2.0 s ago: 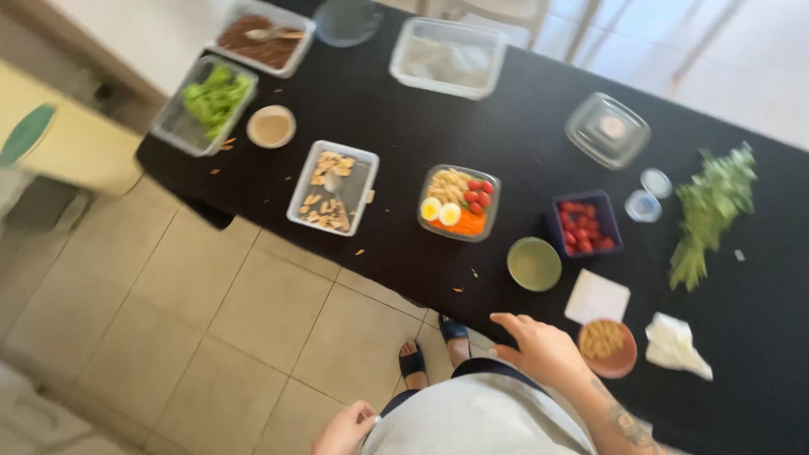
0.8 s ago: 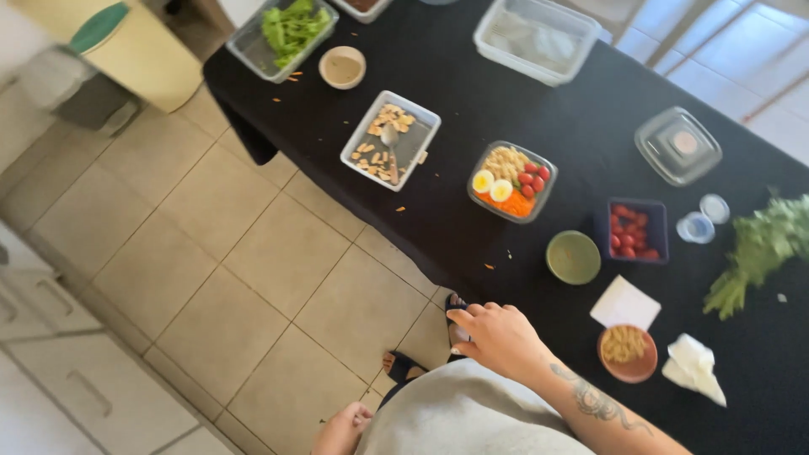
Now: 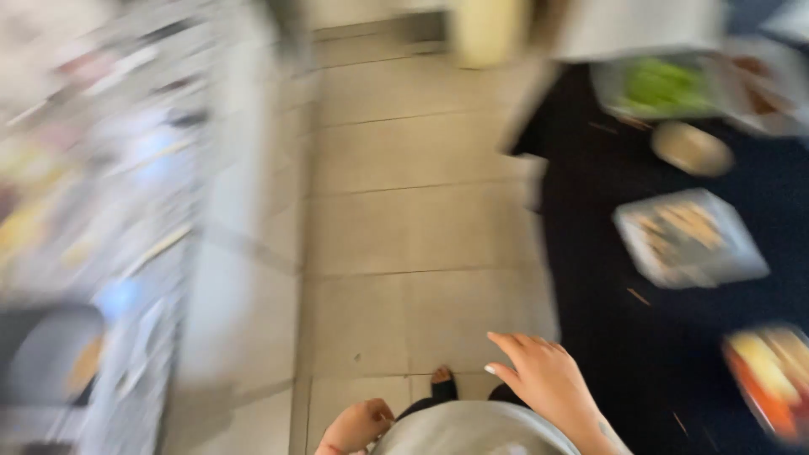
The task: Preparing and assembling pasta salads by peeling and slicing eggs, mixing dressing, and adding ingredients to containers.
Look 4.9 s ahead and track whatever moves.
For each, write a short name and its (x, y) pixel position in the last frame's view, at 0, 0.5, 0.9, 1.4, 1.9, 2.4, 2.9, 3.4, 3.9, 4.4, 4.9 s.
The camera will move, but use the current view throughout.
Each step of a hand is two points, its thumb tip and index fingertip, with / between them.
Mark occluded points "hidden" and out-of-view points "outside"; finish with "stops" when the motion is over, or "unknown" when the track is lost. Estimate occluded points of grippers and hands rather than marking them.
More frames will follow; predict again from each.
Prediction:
small knife with cream handle: (158, 249) (158, 249) (158, 249) (128, 151) (43, 151) (141, 230) outside outside outside outside outside
left hand: (387, 423)/(392, 424) (361, 438)/(368, 442) (354, 397)/(355, 407) unknown
right hand: (492, 370)/(494, 338) (356, 309)/(348, 296) (281, 259)/(266, 253) (170, 153)/(166, 144) (127, 162)/(132, 167) (176, 230)/(188, 237) (339, 425)/(344, 416) outside (729, 452)/outside (726, 371)/(779, 385) (732, 370)/(785, 381)

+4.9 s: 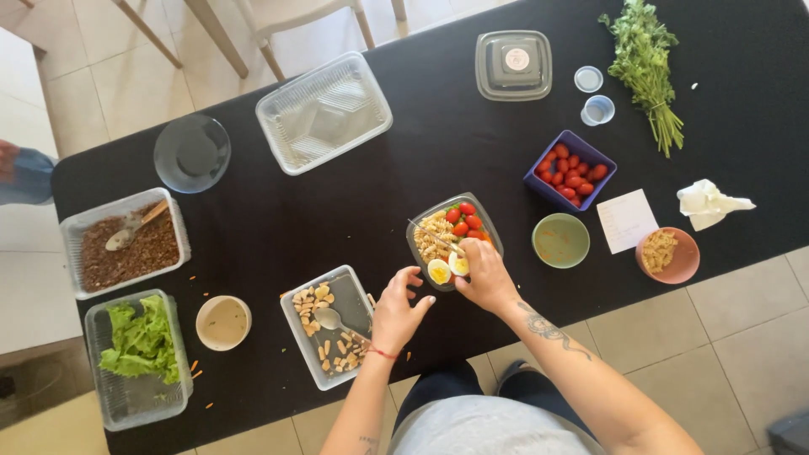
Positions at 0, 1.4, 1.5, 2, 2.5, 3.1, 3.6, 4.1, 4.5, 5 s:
small knife with cream handle: (445, 240) (486, 235) (487, 236) (491, 241) (725, 352) outside outside outside outside outside
boiled egg half: (439, 270) (443, 265) (442, 265) (438, 264) (606, 310) outside outside outside outside hidden
boiled egg half: (459, 263) (482, 253) (482, 253) (484, 254) (694, 364) outside outside outside outside outside
left hand: (431, 300)/(419, 271) (446, 282)/(432, 249) (446, 283)/(433, 250) (443, 281)/(433, 249) (601, 330)/(617, 302) outside outside outside outside outside
right hand: (460, 280)/(460, 248) (480, 270)/(490, 250) (480, 270)/(490, 251) (477, 271)/(492, 249) (673, 371)/(708, 358) outside outside outside outside outside

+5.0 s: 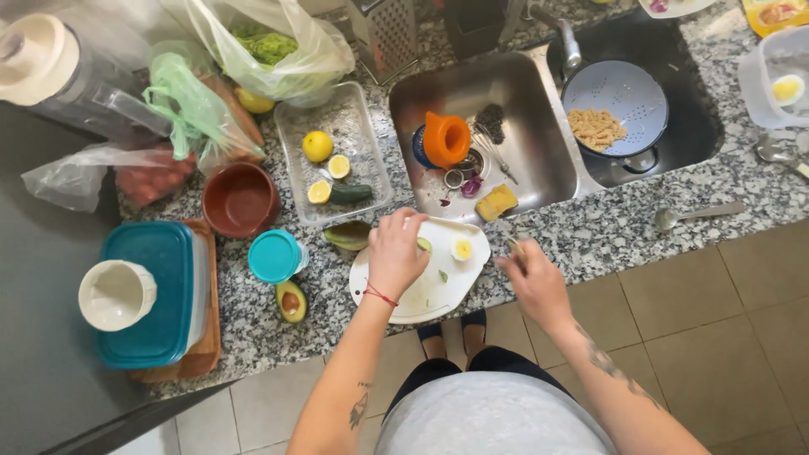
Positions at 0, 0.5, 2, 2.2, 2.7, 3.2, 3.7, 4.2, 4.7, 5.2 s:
small knife with cream handle: (513, 245) (490, 296) (470, 279) (469, 279) (469, 278) (485, 300) (461, 279) (438, 284) (416, 271) (413, 265)
left hand: (420, 257)/(424, 223) (452, 261)/(475, 245) (450, 260)/(469, 249) (450, 259)/(469, 250) (454, 267)/(473, 253) (417, 232)/(439, 217) (393, 255)/(410, 238) stops
right hand: (497, 262)/(512, 261) (508, 327)/(505, 305) (475, 310)/(473, 284) (474, 309)/(472, 283) (471, 309)/(471, 283) (491, 338)/(495, 315) (462, 301)/(458, 285) (451, 316)/(443, 291) (431, 296)/(417, 269) (428, 295)/(415, 269)

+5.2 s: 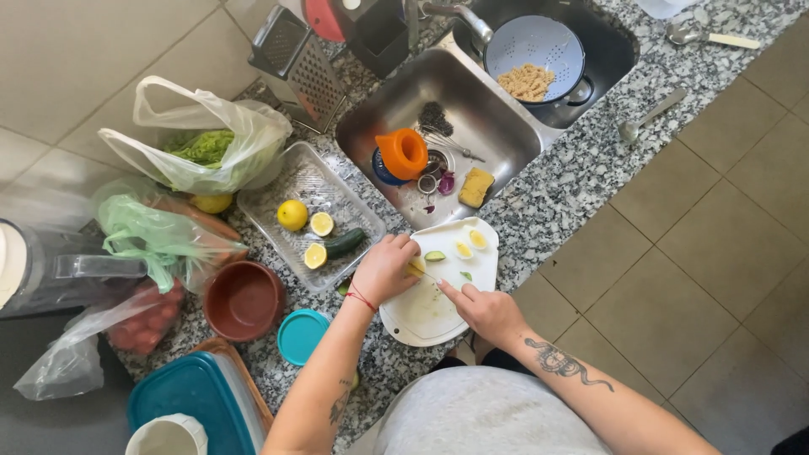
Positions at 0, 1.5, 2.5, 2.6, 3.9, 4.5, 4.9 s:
small knife with cream handle: (432, 279) (512, 219) (531, 224) (531, 224) (531, 224) (531, 224) hidden
boiled egg quarter: hidden (410, 272) (404, 271) (405, 271) (422, 259) outside outside
boiled egg quarter: hidden (416, 263) (414, 260) (414, 260) (451, 242) outside outside
left hand: (414, 282)/(415, 257) (410, 285)/(413, 250) (406, 280)/(393, 263) (407, 282)/(394, 265) (425, 278)/(421, 244) outside outside
right hand: (461, 300)/(439, 282) (506, 246)/(501, 221) (420, 273)/(412, 249) (420, 272)/(413, 250) (447, 258)/(446, 228) outside outside

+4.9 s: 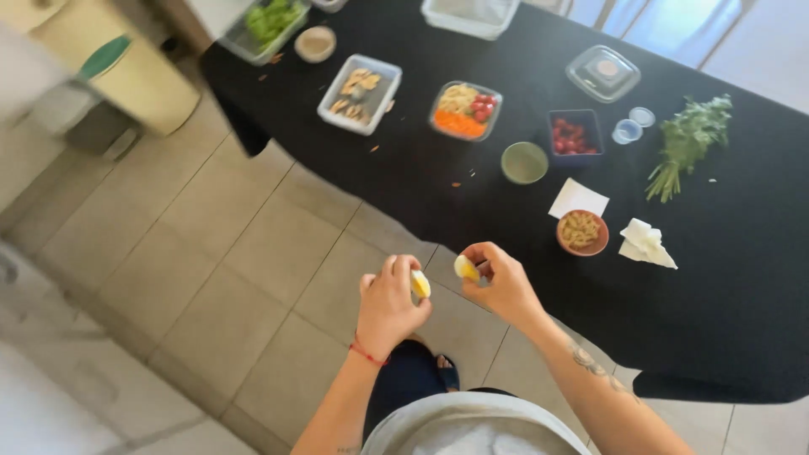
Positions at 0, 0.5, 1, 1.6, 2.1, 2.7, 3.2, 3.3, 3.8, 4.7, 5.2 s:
boiled egg quarter: (420, 284) (442, 124) (456, 119) (452, 114) (447, 114) (448, 109) (445, 107) (444, 108) (443, 112) (447, 103) (447, 103)
boiled egg quarter: (466, 268) (486, 136) (478, 118) (475, 124) (460, 117) (458, 119) (456, 115) (455, 114) (455, 110) (459, 105) (459, 105)
left hand: (420, 303)/(415, 269) (437, 138)/(444, 114) (447, 132)/(461, 115) (444, 125)/(458, 107) (438, 122)/(452, 108) (443, 119)/(453, 104) (438, 116)/(448, 103) (437, 117)/(447, 103) (439, 121)/(450, 106) (382, 197)/(377, 190) (341, 438)/(330, 432)
right hand: (466, 285)/(463, 257) (479, 144)/(488, 131) (467, 122)/(480, 115) (468, 128)/(479, 119) (455, 121)/(465, 113) (457, 131)/(462, 110) (452, 125)/(458, 103) (452, 125)/(457, 103) (451, 121)/(458, 101) (463, 165)/(462, 149) (340, 338)/(324, 335)

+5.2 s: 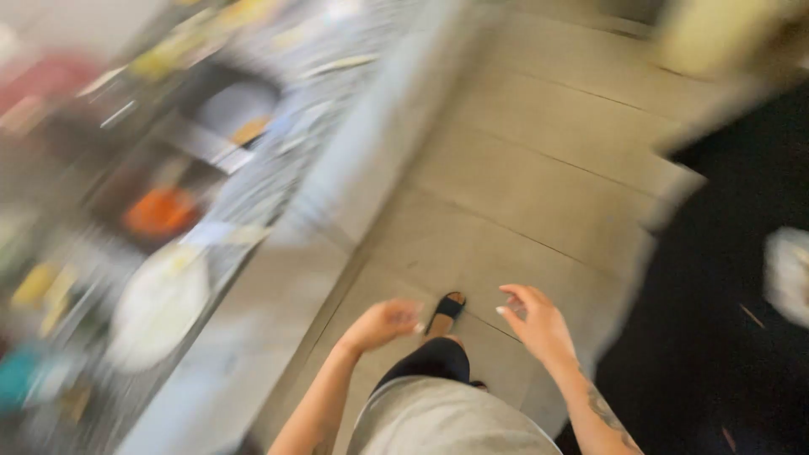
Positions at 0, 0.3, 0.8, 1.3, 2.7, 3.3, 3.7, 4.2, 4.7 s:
boiled egg quarter: hidden (148, 310) (148, 310) (147, 313) (249, 192) (674, 380) outside outside outside
boiled egg quarter: hidden (155, 295) (155, 295) (161, 299) (277, 198) outside outside outside outside
left hand: (416, 325)/(416, 311) (262, 333)/(251, 307) (146, 329)/(112, 311) (156, 323)/(133, 310) (247, 216)/(245, 181) (652, 391)/(695, 374) outside outside outside
right hand: (502, 309)/(501, 291) (337, 297)/(332, 280) (161, 304)/(135, 289) (172, 305)/(152, 292) (274, 223)/(281, 188) outside outside outside outside

